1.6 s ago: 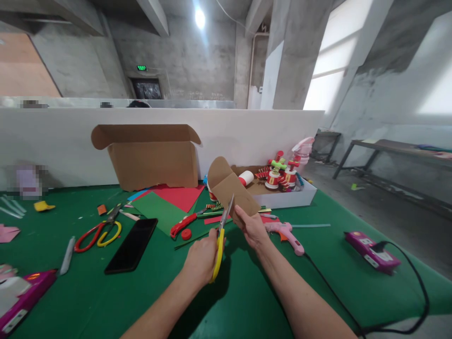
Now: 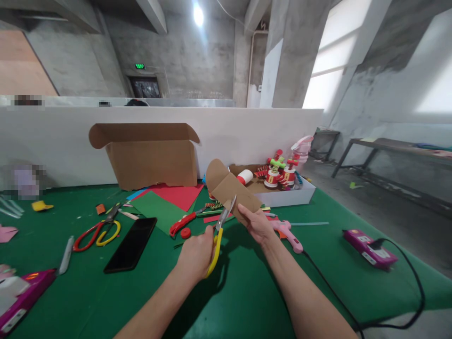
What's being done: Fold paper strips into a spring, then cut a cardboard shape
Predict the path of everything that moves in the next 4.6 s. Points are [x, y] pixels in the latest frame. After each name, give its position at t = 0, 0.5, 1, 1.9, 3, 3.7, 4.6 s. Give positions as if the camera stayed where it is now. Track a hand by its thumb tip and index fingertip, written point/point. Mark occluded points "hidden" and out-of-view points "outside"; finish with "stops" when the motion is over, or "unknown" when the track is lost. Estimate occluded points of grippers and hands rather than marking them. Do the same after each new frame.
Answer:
long cardboard flap with rounded end: [231, 190] [231, 192] [231, 192] [226, 196] [228, 200] [229, 202] [213, 195]
left hand: [211, 241]/[210, 237] [209, 242]/[209, 239] [214, 242]/[211, 239] [212, 240]/[208, 237] [216, 245]/[213, 241] [218, 246]/[215, 244] [210, 236]/[207, 235]
right hand: [238, 205]/[238, 196] [240, 206]/[240, 197] [241, 206]/[241, 198] [237, 210]/[236, 200] [241, 214]/[240, 203] [244, 216]/[242, 204] [244, 199]/[236, 202]

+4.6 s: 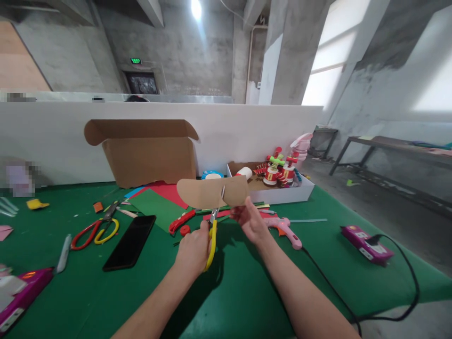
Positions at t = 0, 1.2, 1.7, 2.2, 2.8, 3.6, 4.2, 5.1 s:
yellow-handled scissors: [213, 227] [221, 234] [219, 234] [220, 235] [217, 234] [185, 214] [182, 213] [181, 212]
long cardboard flap with rounded end: [213, 192] [224, 200] [220, 204] [218, 204] [217, 207] [210, 235] stops
small rounded cardboard cutout: hidden hidden hidden hidden hidden [218, 219] [210, 216] [207, 210]
left hand: [210, 233]/[207, 232] [220, 238]/[217, 234] [219, 234]/[215, 232] [228, 235]/[224, 237] [235, 232]/[227, 242] [207, 215]/[200, 213] [202, 214]/[194, 212] [201, 212]/[192, 213]
right hand: [244, 196]/[236, 199] [238, 200]/[240, 194] [232, 203]/[235, 197] [231, 204]/[234, 199] [228, 205]/[229, 206] [215, 226]/[211, 211] [227, 202]/[215, 224] [226, 205]/[227, 217]

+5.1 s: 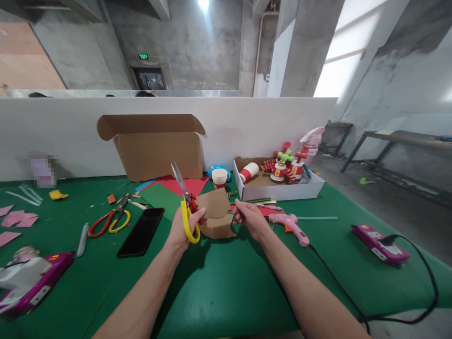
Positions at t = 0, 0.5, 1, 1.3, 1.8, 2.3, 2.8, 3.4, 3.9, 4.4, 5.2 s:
yellow-handled scissors: [188, 206] [187, 206] [204, 212] [221, 221] stops
small rounded cardboard cutout: [213, 204] [213, 203] [241, 197] [249, 194] [248, 195] stops
left hand: [208, 206]/[198, 207] [207, 207]/[199, 206] [214, 212]/[211, 214] [220, 223]/[216, 225] [225, 226]/[219, 225] [225, 226]/[220, 224] [225, 226]/[220, 225] [225, 226]/[219, 225] [221, 225]/[216, 226] stops
right hand: [232, 200]/[234, 213] [234, 197]/[233, 213] [234, 201]/[236, 198] [242, 196]/[246, 194] [240, 197]/[241, 194] stops

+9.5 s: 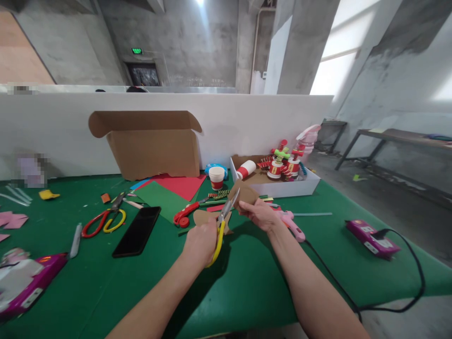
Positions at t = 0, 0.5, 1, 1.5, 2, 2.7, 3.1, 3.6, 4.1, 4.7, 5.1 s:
right hand: [239, 203]/[238, 197] [237, 196]/[239, 188] [235, 199]/[235, 190] [232, 200]/[232, 192] [233, 201]/[231, 193] [234, 202]/[232, 192] [236, 203]/[233, 193] [237, 204]/[235, 197] stops

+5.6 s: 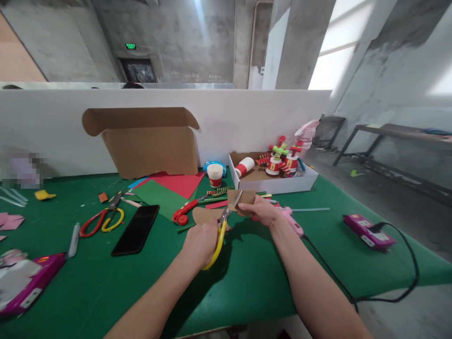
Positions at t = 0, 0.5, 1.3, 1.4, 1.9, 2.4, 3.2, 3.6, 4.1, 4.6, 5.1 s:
small rounded cardboard cutout: [242, 202] [244, 204] [242, 193] [242, 193] [240, 194] [240, 194] [241, 195] [243, 196] [245, 196] [243, 191] [238, 195]
left hand: [222, 228]/[215, 230] [223, 228]/[215, 231] [224, 222]/[217, 220] [223, 222]/[215, 220] [223, 220]/[216, 218] [222, 221]/[215, 221] [223, 222]/[215, 223] [224, 223]/[216, 225] [223, 224]/[216, 227] [219, 222]/[213, 222] [218, 220]/[212, 219]
right hand: [238, 207]/[236, 200] [242, 209]/[240, 203] [238, 190]/[240, 185] [237, 190]/[239, 186] [232, 194]/[232, 190] [233, 194]/[233, 189] [235, 195]/[235, 190] [238, 196]/[237, 191] [241, 196]/[240, 194] [237, 191]/[239, 187] [231, 196]/[232, 193]

